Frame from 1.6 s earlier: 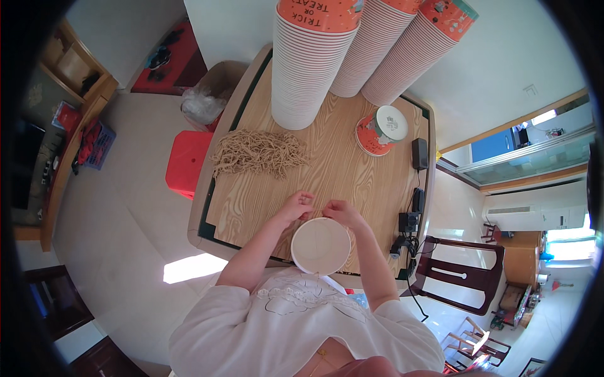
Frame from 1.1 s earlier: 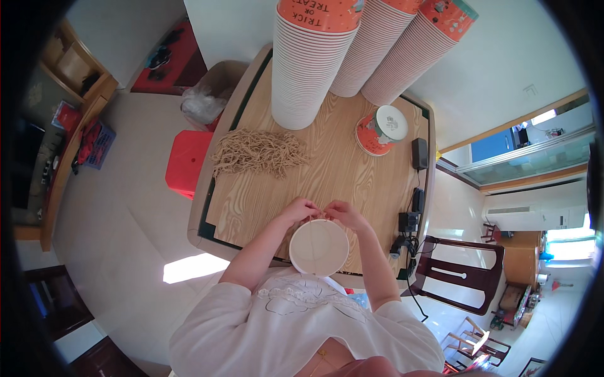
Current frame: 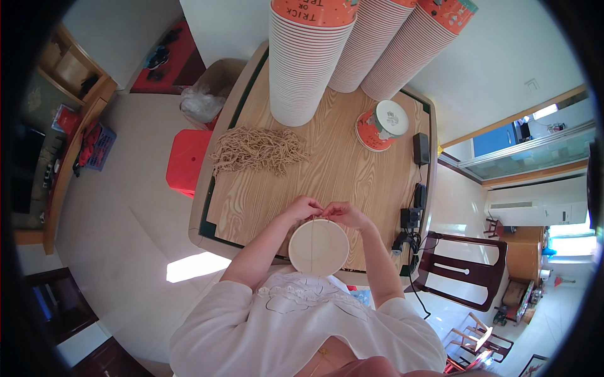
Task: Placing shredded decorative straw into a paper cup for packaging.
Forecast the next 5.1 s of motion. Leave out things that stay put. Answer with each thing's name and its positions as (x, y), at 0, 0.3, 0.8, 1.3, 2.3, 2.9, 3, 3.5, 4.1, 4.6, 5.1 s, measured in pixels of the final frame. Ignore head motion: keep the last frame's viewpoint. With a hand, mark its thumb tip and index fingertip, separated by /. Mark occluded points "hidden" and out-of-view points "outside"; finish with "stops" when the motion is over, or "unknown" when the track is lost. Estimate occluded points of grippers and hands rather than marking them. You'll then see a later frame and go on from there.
orange Halloween paper cup: (319, 248) (319, 248) (319, 247) (321, 246) (318, 219) (321, 186) (318, 181) (311, 172) (317, 175) (330, 177) (360, 166)
brown twine strand: (320, 215) (321, 216) (322, 214) (323, 213) (352, 210) (350, 200) (346, 197) (341, 185) hidden hidden hidden
left hand: (322, 212)/(323, 210) (320, 210)/(320, 210) (320, 210)/(320, 210) (320, 209)/(320, 209) (291, 211)/(291, 202) (294, 195)/(293, 181) (294, 194)/(293, 180) (292, 190)/(288, 173) (298, 194)/(298, 180) (302, 192)/(302, 178) (326, 174)/(330, 171)
right hand: (328, 218)/(324, 216) (331, 220)/(327, 219) (332, 219)/(328, 217) (334, 218)/(330, 216) (353, 207)/(352, 200) (349, 200)/(350, 193) (348, 199)/(349, 191) (354, 182)/(351, 183) (353, 178)/(353, 176) (365, 176)/(367, 157) (369, 181)/(367, 169)

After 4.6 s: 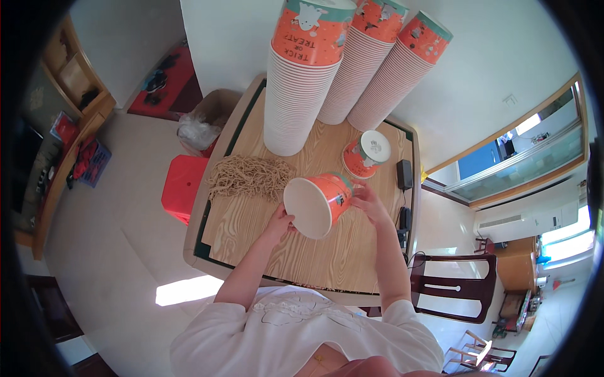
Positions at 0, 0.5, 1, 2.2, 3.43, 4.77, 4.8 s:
orange Halloween paper cup: (319, 203) (347, 192) (361, 185) (377, 149) (365, 153) stops
orange Halloween paper cup: (312, 31) (312, 31) (312, 31) (312, 31) (312, 31) (316, 17) (317, 18)
left hand: (293, 217)/(293, 204) (315, 199)/(319, 198) (326, 184)/(321, 174) (369, 176)/(369, 173) (299, 141)/(298, 139) (277, 42)/(276, 45) (278, 40)/(276, 43)
right hand: (352, 200)/(353, 183) (355, 204)/(353, 194) (385, 203)/(383, 197) (392, 164)/(390, 158) (371, 138)/(370, 133) (345, 54)/(346, 58) (345, 53)/(346, 57)

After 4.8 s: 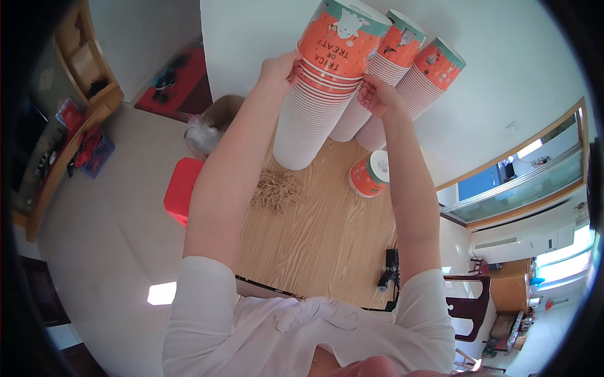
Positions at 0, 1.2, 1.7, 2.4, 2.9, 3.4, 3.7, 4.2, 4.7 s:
orange Halloween paper cup: (343, 40) (313, 250) (323, 248) (319, 244) (322, 242) (321, 242) (321, 245) (309, 252) (308, 256)
brown twine strand: hidden hidden hidden (265, 197) (272, 171) (287, 217) (287, 248) (291, 243) (295, 251)
left hand: (301, 57)/(299, 59) (288, 228)/(300, 224) (290, 223)/(293, 221) (273, 195)/(271, 194) (263, 162)/(260, 158) (284, 214)/(289, 210) (279, 240)/(286, 236) (280, 238)/(288, 233) (290, 254)/(290, 251)
right hand: (364, 75)/(365, 79) (345, 244)/(338, 235) (343, 249)/(345, 230) (353, 247)/(361, 234) (350, 239)/(355, 227) (343, 227)/(344, 215) (332, 225)/(329, 213) (334, 264)/(339, 245) (297, 258)/(296, 248)

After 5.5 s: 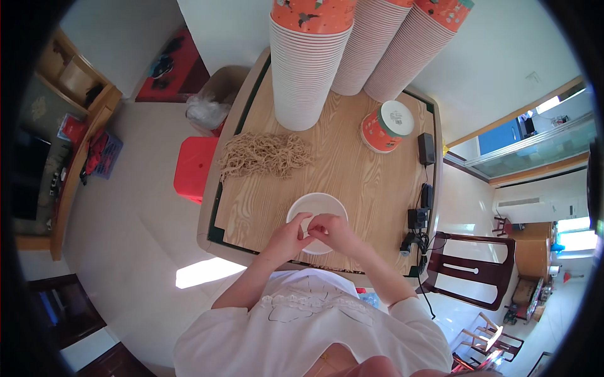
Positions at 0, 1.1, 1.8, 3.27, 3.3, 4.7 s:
brown twine strand: (308, 232) (322, 219) (345, 210) (341, 211) stops
left hand: (312, 241)/(311, 218) (320, 221)/(318, 218) (336, 217)/(334, 214) stops
right hand: (313, 234)/(313, 230) (331, 213)/(331, 218) (352, 213)/(351, 208) (346, 213)/(345, 213) (346, 213)/(346, 213) (349, 218)/(347, 213)

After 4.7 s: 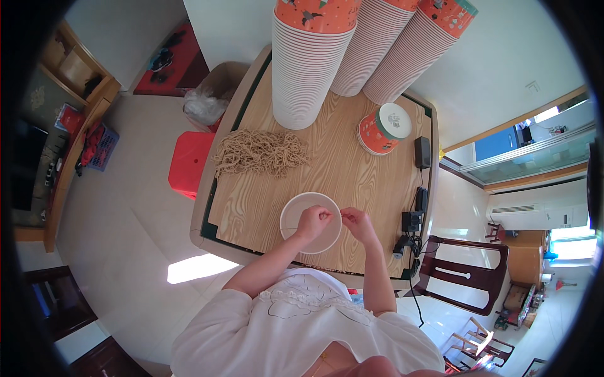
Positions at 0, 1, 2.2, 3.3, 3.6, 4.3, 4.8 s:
orange Halloween paper cup: (311, 222) (309, 222) (331, 245) stops
brown twine strand: (337, 215) (336, 213) (327, 209) stops
left hand: (332, 217)/(328, 215) (332, 218)/(331, 210) (319, 211)/(320, 209) (327, 210)/(326, 210) (322, 208)/(323, 211) stops
right hand: (343, 219)/(341, 213) (343, 217)/(342, 215) (336, 206)/(336, 205) (334, 209)/(335, 209) stops

